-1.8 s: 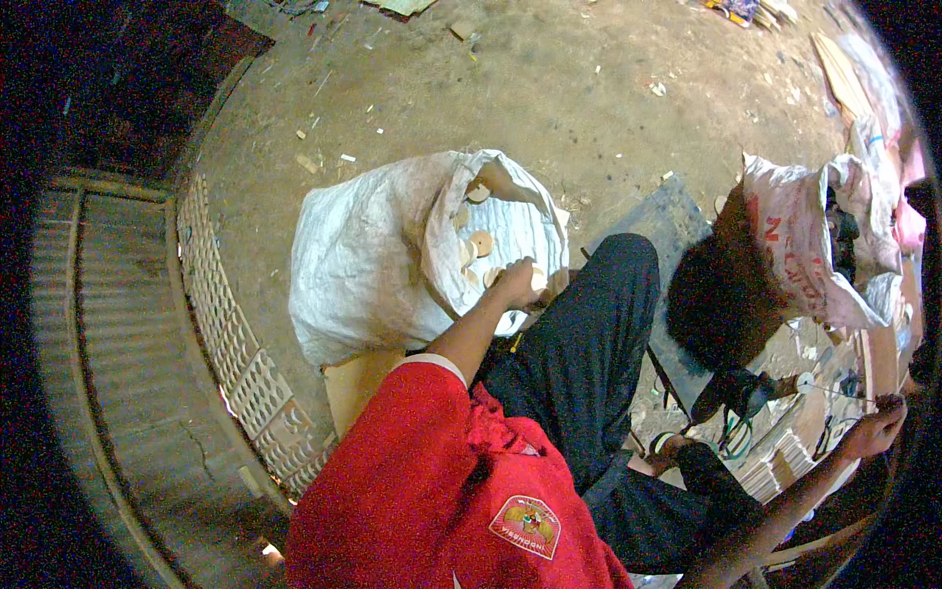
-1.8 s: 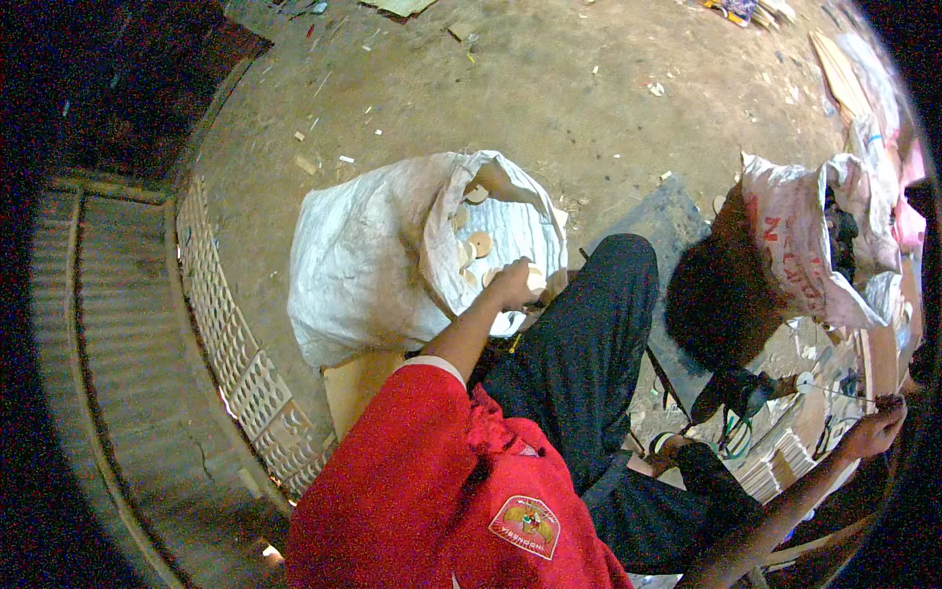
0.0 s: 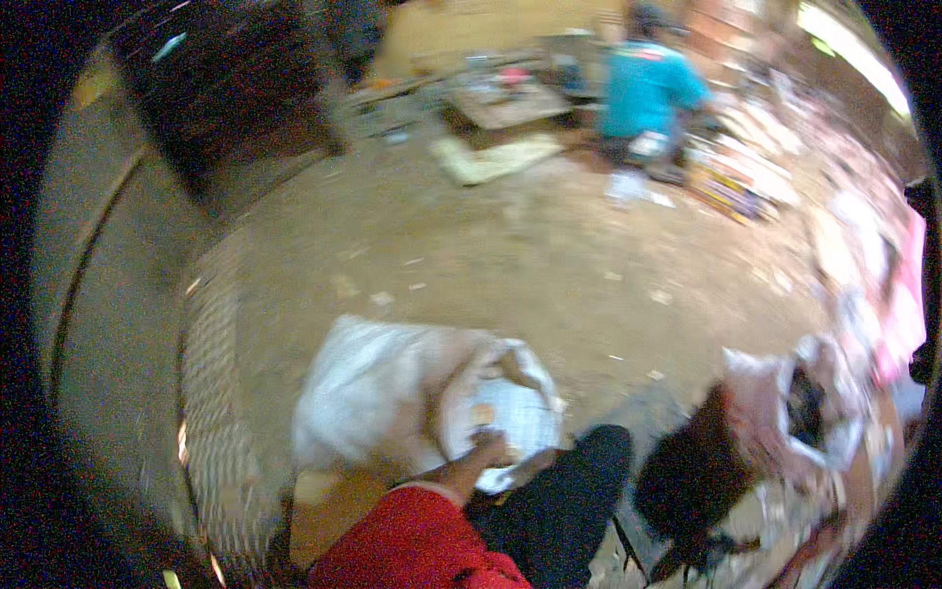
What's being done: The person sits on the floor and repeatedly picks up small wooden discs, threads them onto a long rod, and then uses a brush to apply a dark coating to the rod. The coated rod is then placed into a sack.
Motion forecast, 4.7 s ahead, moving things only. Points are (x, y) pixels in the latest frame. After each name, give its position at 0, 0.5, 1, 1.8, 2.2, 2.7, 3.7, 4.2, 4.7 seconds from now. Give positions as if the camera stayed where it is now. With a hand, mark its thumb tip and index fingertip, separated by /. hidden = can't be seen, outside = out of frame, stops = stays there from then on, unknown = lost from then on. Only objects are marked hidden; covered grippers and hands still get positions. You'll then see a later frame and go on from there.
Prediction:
long thin metal rod with threaded discs: hidden (828, 532) (828, 532) (721, 508) (720, 508) (723, 507) (752, 501) (735, 490) (805, 527)
stack of pale wooden discs: (503, 446) (525, 405) (521, 408) (674, 418) (683, 421) (690, 425) (754, 507) hidden hidden
left hand: (513, 463)/(499, 439) (530, 423)/(521, 397) (521, 424)/(511, 391) (689, 447)/(657, 392) (697, 458)/(671, 398) (694, 434)/(672, 403) (725, 451)/(725, 445) (712, 460)/(716, 448) (490, 474)/(491, 453)

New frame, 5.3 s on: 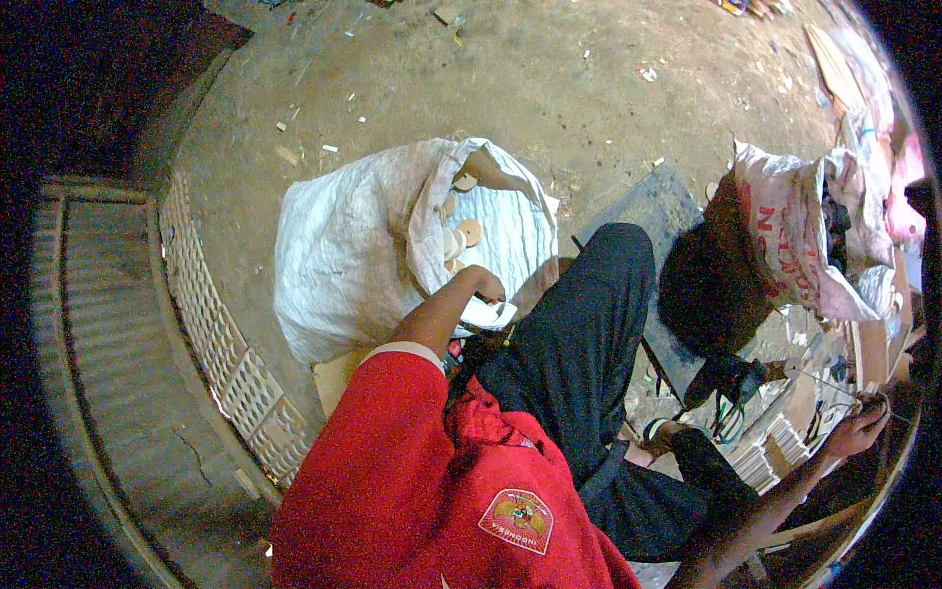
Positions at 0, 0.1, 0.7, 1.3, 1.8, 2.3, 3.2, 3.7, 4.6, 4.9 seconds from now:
long thin metal rod with threaded discs: (839, 389) (838, 389) (839, 396) (836, 412) (822, 419) (827, 407) (742, 331) (741, 337) stops
stack of pale wooden discs: hidden hidden (473, 253) (480, 183) (489, 194) (515, 203) (713, 241) (711, 257) (737, 270) (737, 288)
left hand: (487, 303)/(487, 300) (485, 299)/(480, 294) (473, 258)/(476, 236) (486, 185)/(474, 168) (498, 201)/(468, 167) (516, 225)/(500, 185) (697, 269)/(697, 218) (706, 282)/(705, 230) (704, 235)/(690, 217) (710, 242)/(693, 221)
right hand: (882, 407)/(881, 394) (881, 409)/(882, 395) (877, 416)/(880, 407) (869, 440)/(869, 428) (865, 456)/(863, 443) (857, 431)/(858, 419) (732, 332)/(731, 312) stops

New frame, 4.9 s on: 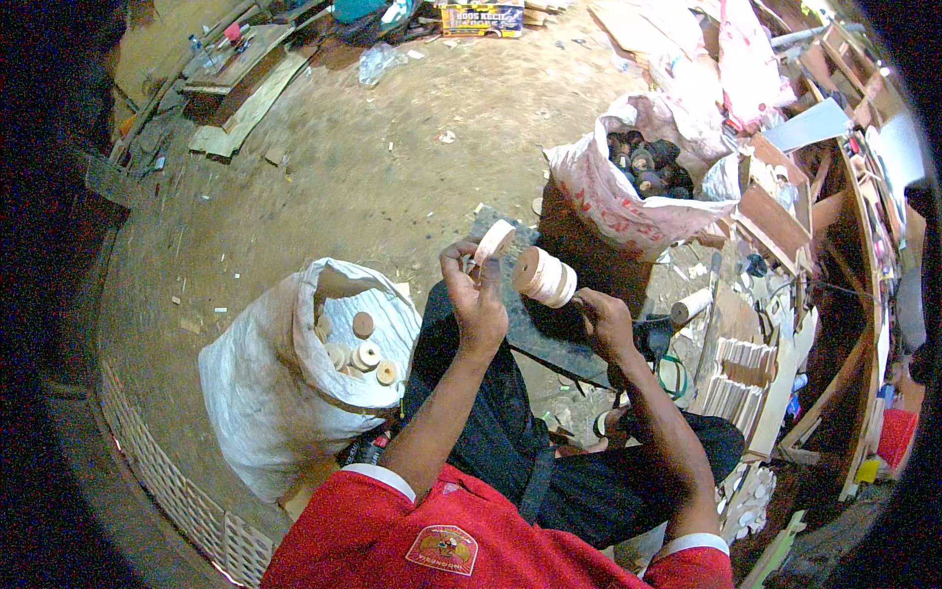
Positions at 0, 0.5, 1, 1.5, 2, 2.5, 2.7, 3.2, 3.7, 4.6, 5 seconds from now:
long thin metal rod with threaded discs: (601, 305) (625, 307) (635, 288) (627, 295) (710, 265) (695, 282) (689, 281) (689, 281) (695, 285) (702, 281) (705, 276)
stack of pale wooden discs: (539, 274) (539, 283) (619, 284) hidden hidden hidden hidden hidden hidden hidden hidden
left hand: (490, 255)/(475, 246) (510, 265)/(500, 248) (541, 248)/(537, 245) (524, 279)/(529, 258) (384, 349)/(362, 324) (371, 342)/(360, 323) (378, 361)/(368, 338) (384, 364)/(371, 343) (386, 355)/(375, 343) (408, 358)/(378, 344) (372, 356)/(350, 318)
right hand: (582, 308)/(576, 293) (575, 304)/(578, 292) (626, 287)/(642, 253) (589, 299)/(584, 278) (725, 249)/(719, 242) (737, 261)/(733, 255) (730, 258)/(726, 252) (728, 257)/(720, 254) (734, 264)/(729, 259) (730, 267)/(721, 259) (726, 264)/(716, 257)

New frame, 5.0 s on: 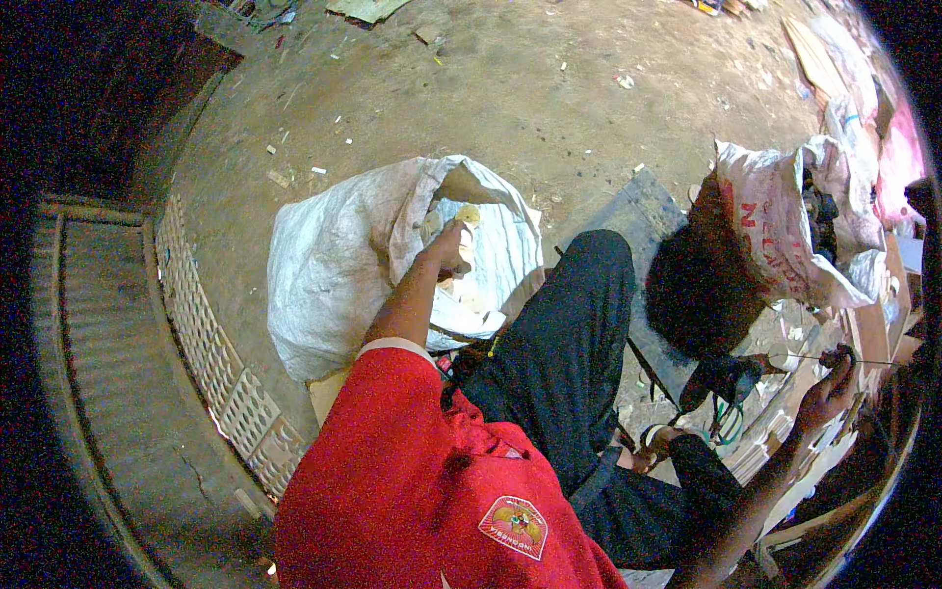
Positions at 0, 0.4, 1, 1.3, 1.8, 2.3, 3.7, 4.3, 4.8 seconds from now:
long thin metal rod with threaded discs: (824, 359) (823, 357) (804, 360) (724, 352) (729, 353) (734, 348) stops
stack of pale wooden discs: hidden hidden (504, 245) (596, 213) (645, 232) (693, 252) (689, 257) (714, 294) (711, 296)
left hand: (470, 272)/(462, 224) (474, 280)/(471, 234) (524, 262)/(488, 226) (623, 240)/(570, 196) (659, 264)/(620, 204) (689, 302)/(673, 237) (675, 265)/(649, 229) (690, 279)/(682, 244) (698, 287)/(685, 247)
right hand: (846, 361)/(840, 348) (845, 357)/(840, 345) (819, 353)/(817, 341) (705, 350)/(703, 327) (701, 346)/(702, 320) (711, 339)/(713, 314) (714, 342)/(717, 320) (707, 343)/(714, 320) (707, 340)/(711, 319)

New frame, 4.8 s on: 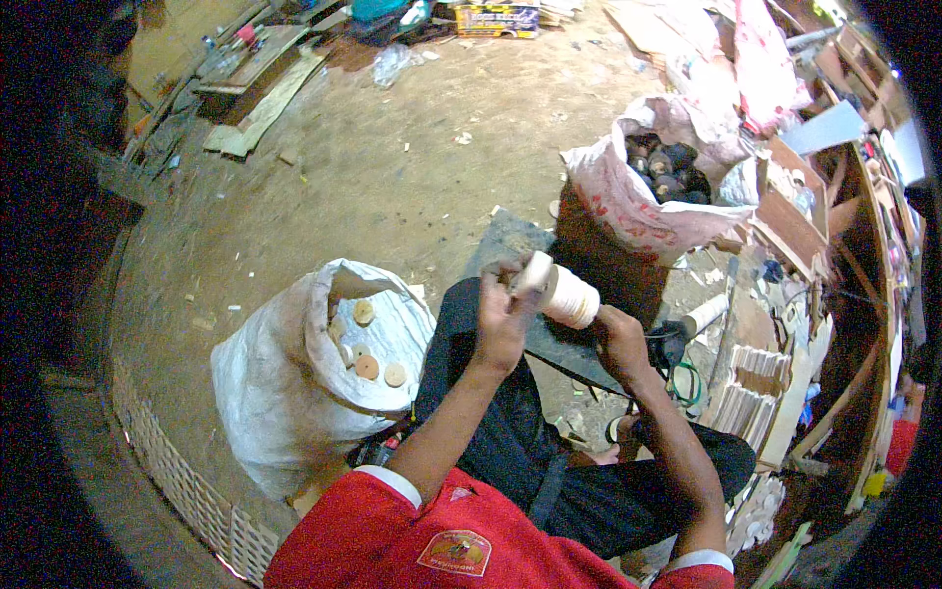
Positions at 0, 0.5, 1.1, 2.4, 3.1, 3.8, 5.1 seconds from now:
long thin metal rod with threaded discs: (618, 322) (653, 317) (636, 310) (662, 310) (645, 303) (652, 318) (703, 328)
stack of pale wooden discs: (559, 293) (594, 297) hidden hidden hidden hidden hidden
stack of pale wooden discs: hidden hidden hidden hidden (493, 235) (562, 259) (642, 274)
left hand: (540, 292)/(520, 265) (586, 291)/(593, 273) (613, 301)/(618, 290) (375, 314)/(362, 297) (478, 267)/(479, 223) (563, 297)/(572, 237) (650, 236)/(645, 238)
right hand: (596, 328)/(590, 309) (631, 303)/(626, 294) (636, 308)/(634, 288) (652, 323)/(648, 310) (624, 293)/(623, 284) (599, 296)/(596, 286) (680, 292)/(676, 280)

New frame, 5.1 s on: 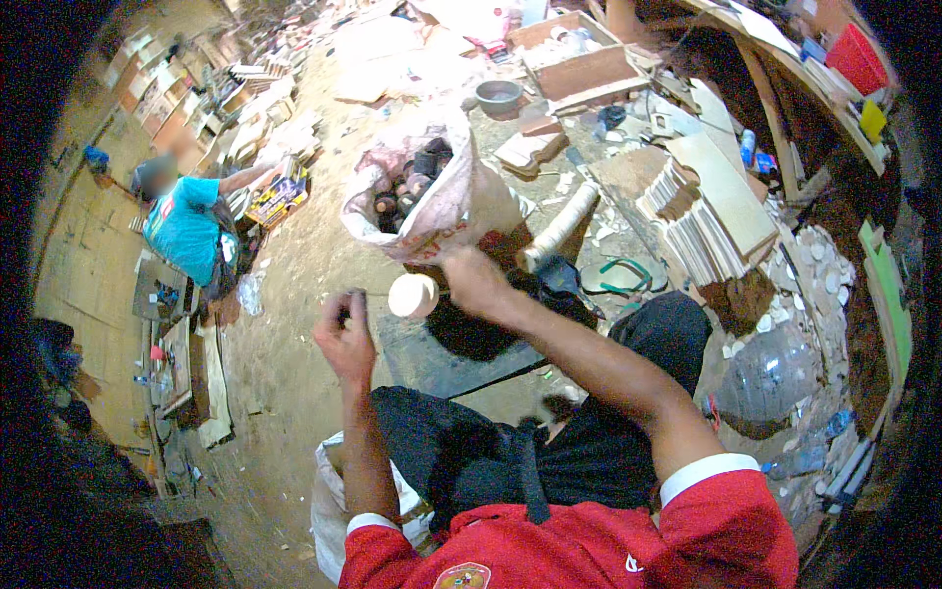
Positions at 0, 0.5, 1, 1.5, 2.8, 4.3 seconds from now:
long thin metal rod with threaded discs: (493, 272) (551, 109) (492, 241) (403, 452) (336, 339) (342, 354)
left hand: (354, 293)/(358, 294) outside unknown
right hand: (455, 271)/(446, 267) (638, 147)/(632, 145) (599, 146)/(590, 146) (558, 178)/(553, 184) (600, 303)/(609, 299) (551, 280)/(563, 275)

